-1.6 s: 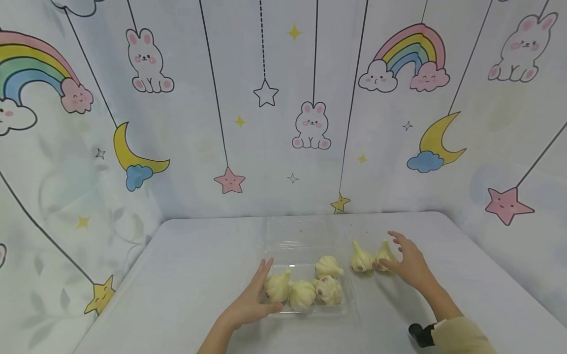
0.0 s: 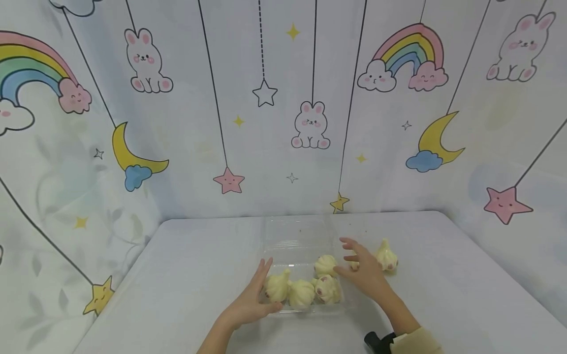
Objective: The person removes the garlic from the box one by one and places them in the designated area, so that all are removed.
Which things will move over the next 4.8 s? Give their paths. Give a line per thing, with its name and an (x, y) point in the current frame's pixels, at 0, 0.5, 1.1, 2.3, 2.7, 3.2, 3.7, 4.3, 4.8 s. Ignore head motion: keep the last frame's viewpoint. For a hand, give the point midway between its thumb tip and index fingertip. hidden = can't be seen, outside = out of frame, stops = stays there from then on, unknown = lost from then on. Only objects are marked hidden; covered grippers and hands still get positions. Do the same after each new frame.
pale yellow garlic bulb: (326, 266) (326, 266) (325, 266) (319, 262) (318, 259) (324, 253) (341, 248) (362, 246) (383, 243)
right hand: (339, 255) (329, 257) (319, 260) (314, 266) (315, 262) (321, 252) (338, 248) (361, 242) (386, 239)

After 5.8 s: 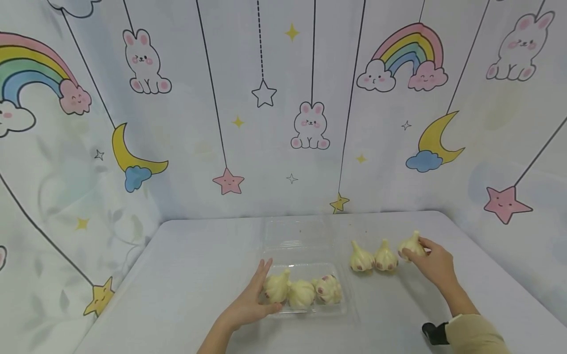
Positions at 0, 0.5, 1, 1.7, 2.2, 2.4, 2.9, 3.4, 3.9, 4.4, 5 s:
right hand: (415, 245) (417, 247) (413, 251) (413, 252) (422, 249) (423, 249) (419, 248) (419, 243) (405, 239) (387, 239) (359, 244)

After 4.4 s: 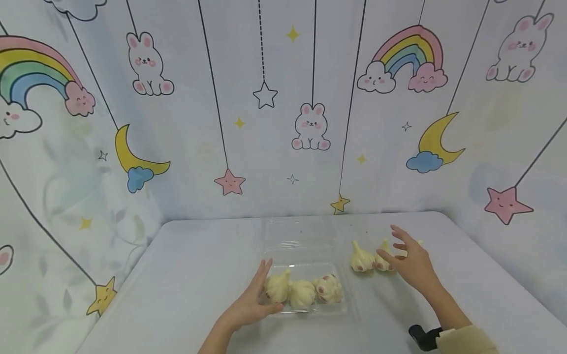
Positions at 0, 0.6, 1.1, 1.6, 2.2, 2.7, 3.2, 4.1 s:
right hand: (387, 239) (359, 244) (338, 248) (321, 254) (302, 262) (291, 266) (283, 271) (274, 276)

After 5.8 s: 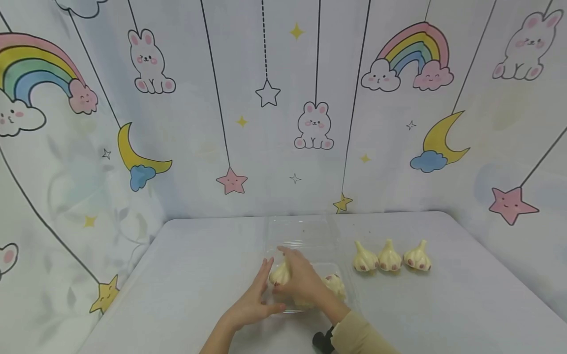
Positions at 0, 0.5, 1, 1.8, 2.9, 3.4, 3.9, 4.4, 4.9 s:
pale yellow garlic bulb: (282, 274) (288, 264) (300, 257) (325, 253) (359, 252) (369, 257) (372, 264) (374, 274) (376, 279)
right hand: (277, 269) (284, 257) (297, 253) (324, 251) (358, 249) (368, 253) (372, 261) (374, 272) (375, 277)

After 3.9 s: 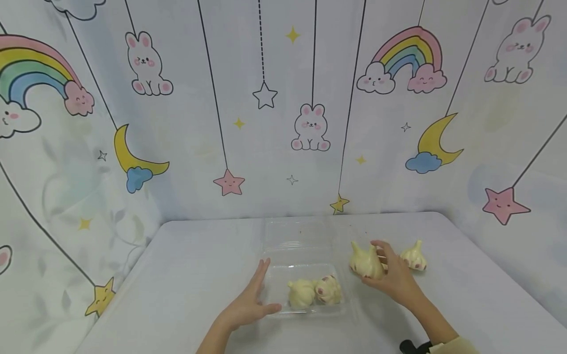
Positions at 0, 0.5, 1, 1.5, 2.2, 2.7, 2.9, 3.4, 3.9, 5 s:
pale yellow garlic bulb: (369, 264) (371, 274) (372, 279) (370, 281) stops
right hand: (369, 261) (370, 272) (372, 277) (369, 281) (367, 274) (365, 265) (362, 263) (351, 263) (328, 269) (296, 286)

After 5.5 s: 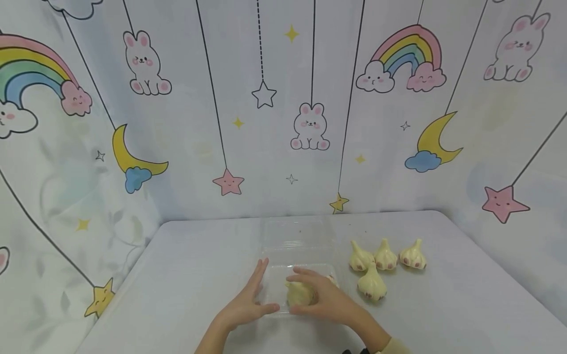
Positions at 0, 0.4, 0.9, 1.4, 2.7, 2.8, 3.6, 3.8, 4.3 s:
pale yellow garlic bulb: (300, 293) (298, 293) (293, 290) (291, 287) (320, 266) (324, 264) (358, 256) (365, 255) (384, 256)
right hand: (289, 296) (286, 298) (278, 292) (278, 288) (313, 263) (317, 261) (354, 252) (363, 251) (383, 252)

